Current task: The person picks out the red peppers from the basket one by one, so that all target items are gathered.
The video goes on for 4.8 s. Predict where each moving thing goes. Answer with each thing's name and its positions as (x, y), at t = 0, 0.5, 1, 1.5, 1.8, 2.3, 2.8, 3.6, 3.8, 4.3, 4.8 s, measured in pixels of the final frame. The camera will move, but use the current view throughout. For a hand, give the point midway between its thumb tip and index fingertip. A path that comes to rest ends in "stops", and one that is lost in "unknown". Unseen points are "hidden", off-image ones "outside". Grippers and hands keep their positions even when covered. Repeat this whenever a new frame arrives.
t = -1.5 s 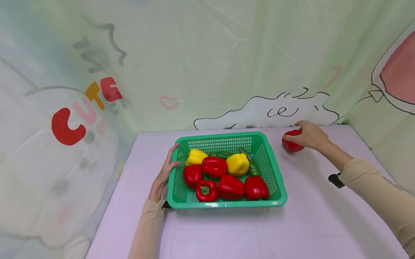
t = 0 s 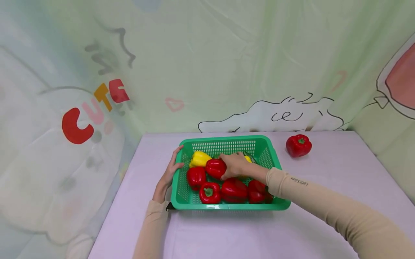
red bell pepper: (216, 168) (213, 164) (218, 155) (250, 137) (279, 135) (301, 151) (305, 162) (305, 164) (309, 166) stops
right hand: (230, 169) (227, 165) (228, 154) (261, 134) (288, 132) (308, 150) (314, 164) (312, 157) (302, 149) (256, 163) (222, 188)

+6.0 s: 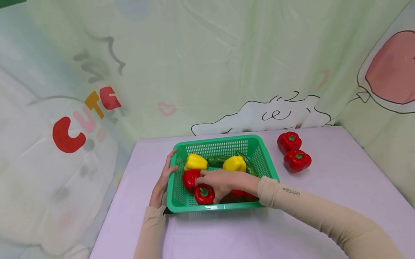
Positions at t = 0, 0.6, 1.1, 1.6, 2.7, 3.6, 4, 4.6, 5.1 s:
red bell pepper: (204, 194) (210, 184) (223, 171) (257, 161) (307, 182) stops
right hand: (214, 195) (219, 187) (234, 173) (267, 162) (317, 182) (319, 183) (321, 182) (314, 167) (266, 170)

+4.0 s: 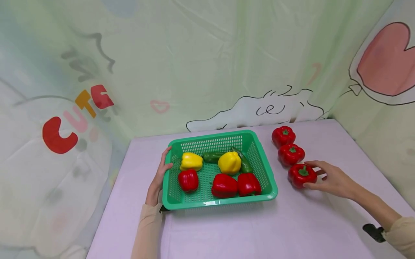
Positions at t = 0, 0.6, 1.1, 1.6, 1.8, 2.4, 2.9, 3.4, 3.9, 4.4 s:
red bell pepper: (224, 186) (224, 186) (224, 186) (224, 186) (219, 187) (219, 183) (230, 172) (267, 128) (298, 115) (306, 126)
right hand: (313, 175) (306, 161) (260, 165) (226, 184) (225, 185) (226, 180) (241, 169) (279, 128) (309, 113) (320, 125)

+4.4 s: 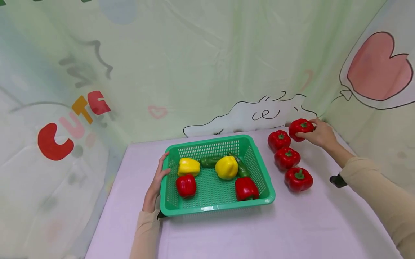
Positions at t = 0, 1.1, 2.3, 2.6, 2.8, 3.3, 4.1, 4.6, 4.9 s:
red bell pepper: (301, 129) (299, 139) stops
red bell pepper: (246, 189) (246, 189) (246, 189) (246, 189) (244, 191) (243, 191) (237, 177) (252, 164) (267, 154)
right hand: (314, 128) (312, 138) (262, 157) (254, 181) (254, 190) (252, 192) (250, 177) (264, 163) (280, 153)

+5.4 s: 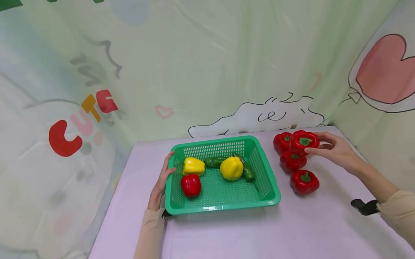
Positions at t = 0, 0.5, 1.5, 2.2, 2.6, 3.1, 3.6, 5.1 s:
red bell pepper: (304, 142) (321, 149) (326, 162) (321, 163) stops
right hand: (318, 142) (334, 147) (344, 162) (333, 163) (331, 163) (330, 151) (272, 142) (197, 183)

